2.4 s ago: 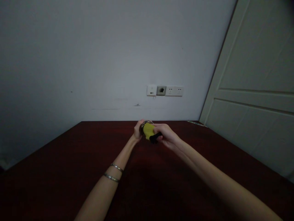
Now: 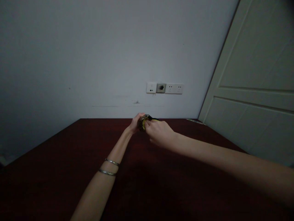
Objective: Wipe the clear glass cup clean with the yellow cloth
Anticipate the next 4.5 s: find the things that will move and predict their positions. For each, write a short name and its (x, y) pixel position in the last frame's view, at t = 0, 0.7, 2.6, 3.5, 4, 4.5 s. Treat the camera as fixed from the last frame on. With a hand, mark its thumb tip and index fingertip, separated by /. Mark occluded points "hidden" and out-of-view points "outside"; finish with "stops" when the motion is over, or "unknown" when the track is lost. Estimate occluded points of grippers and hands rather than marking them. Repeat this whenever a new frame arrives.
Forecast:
clear glass cup: (145, 127) (144, 124) (148, 131) (143, 123) (144, 125) (144, 121)
yellow cloth with black trim: (147, 125) (147, 126) (150, 136) (163, 116) (161, 112) (163, 114)
right hand: (151, 131)/(145, 126) (149, 125)/(149, 122) (153, 144)/(146, 135) (166, 121)/(162, 114) (162, 112)/(160, 110) (164, 111)/(161, 112)

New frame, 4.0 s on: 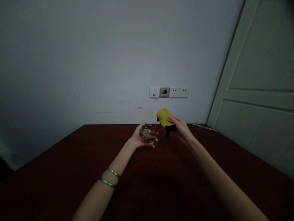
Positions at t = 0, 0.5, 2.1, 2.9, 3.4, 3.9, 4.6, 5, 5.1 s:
clear glass cup: (148, 134) (147, 129) (144, 128) (152, 132) (145, 129) (144, 133) (148, 136) (144, 130) (144, 129)
yellow cloth with black trim: (166, 120) (169, 122) (147, 130) (153, 124) (147, 133) (154, 132) (151, 131) (154, 130) (153, 129)
left hand: (147, 123)/(158, 134) (143, 123)/(152, 124) (140, 124)/(145, 123) (148, 125)/(153, 126) (144, 124)/(147, 124) (144, 126)/(151, 129) (151, 126)/(158, 137) (144, 122)/(150, 126) (142, 121)/(149, 124)
right hand: (167, 120)/(165, 117) (170, 118)/(166, 119) (157, 138)/(144, 126) (157, 129)/(150, 119) (160, 139)/(143, 131) (164, 134)/(149, 128) (152, 137)/(146, 128) (153, 134)/(149, 126) (152, 135)/(149, 126)

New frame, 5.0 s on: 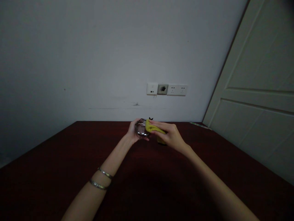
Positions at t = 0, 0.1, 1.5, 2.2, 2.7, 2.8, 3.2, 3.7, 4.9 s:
clear glass cup: (142, 128) (142, 127) (145, 124) (147, 137) (145, 130) (143, 127) (143, 125) hidden (146, 134)
yellow cloth with black trim: (154, 128) (153, 127) (147, 128) (154, 126) (152, 125) (150, 125) (147, 124) (151, 127) (168, 143)
left hand: (142, 120)/(149, 123) (140, 119)/(147, 121) (142, 119)/(148, 119) (151, 127)/(158, 140) (147, 121)/(155, 129) (144, 119)/(152, 123) (140, 120)/(144, 120) unknown
right hand: (152, 133)/(148, 123) (151, 133)/(147, 124) (150, 135)/(142, 127) (155, 130)/(150, 122) (156, 131)/(149, 123) (155, 131)/(148, 123) (150, 131)/(145, 121) (151, 126)/(148, 118) (153, 131)/(154, 135)

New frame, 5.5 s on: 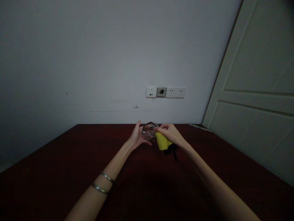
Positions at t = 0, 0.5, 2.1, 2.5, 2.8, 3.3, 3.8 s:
yellow cloth with black trim: (164, 141) (159, 142) (148, 134) (149, 131) (156, 131) stops
right hand: (154, 129)/(159, 133) (150, 129)/(158, 131) (144, 142)/(141, 128) (146, 141)/(143, 128) (151, 130)/(150, 121) (152, 127)/(152, 119) (152, 130)/(151, 120)

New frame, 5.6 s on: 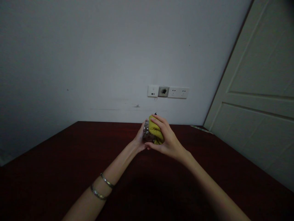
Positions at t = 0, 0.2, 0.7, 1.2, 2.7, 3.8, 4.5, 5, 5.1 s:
clear glass cup: (149, 132) (154, 129) (152, 130) (155, 131) (153, 128) (150, 124) (151, 126) (153, 130) (153, 130)
yellow cloth with black trim: (156, 130) (165, 124) (162, 128) (164, 130) (159, 129) (159, 124) (163, 127) (165, 129) (166, 130)
left hand: (148, 120)/(158, 130) (145, 118)/(160, 127) (158, 142)/(155, 126) (159, 144)/(159, 122) (158, 141)/(155, 124) (158, 137)/(157, 119) (161, 137)/(156, 125) (165, 141)/(157, 127) (165, 141)/(159, 130)
right hand: (149, 144)/(151, 119) (152, 135)/(161, 112) (155, 130)/(156, 115) (160, 122)/(156, 117) (154, 129)/(154, 121) (154, 133)/(151, 118) (156, 127)/(154, 114) (157, 126)/(155, 115) (160, 125)/(156, 116)

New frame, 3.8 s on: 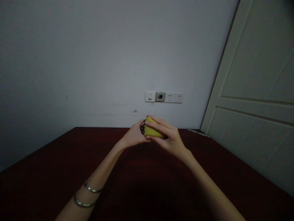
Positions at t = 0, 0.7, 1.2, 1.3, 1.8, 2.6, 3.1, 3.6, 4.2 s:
clear glass cup: (146, 128) (147, 130) (149, 134) (149, 134) (149, 134) (147, 133) (149, 134) stops
yellow cloth with black trim: (154, 128) (158, 131) (160, 133) (161, 133) (159, 131) (160, 134) (160, 132) (160, 133) (163, 131)
left hand: (154, 140)/(152, 123) (157, 140)/(152, 129) (160, 144)/(153, 131) (161, 145)/(155, 134) (157, 138)/(156, 137) (156, 149)/(149, 123) (157, 150)/(151, 123) (156, 147)/(150, 123) (160, 151)/(153, 125)
right hand: (149, 136)/(146, 122) (151, 131)/(150, 118) (152, 129)/(150, 119) (155, 129)/(152, 120) (149, 149)/(153, 117) (156, 134)/(155, 118) (158, 126)/(154, 120) (153, 128)/(151, 121) (158, 130)/(155, 121)

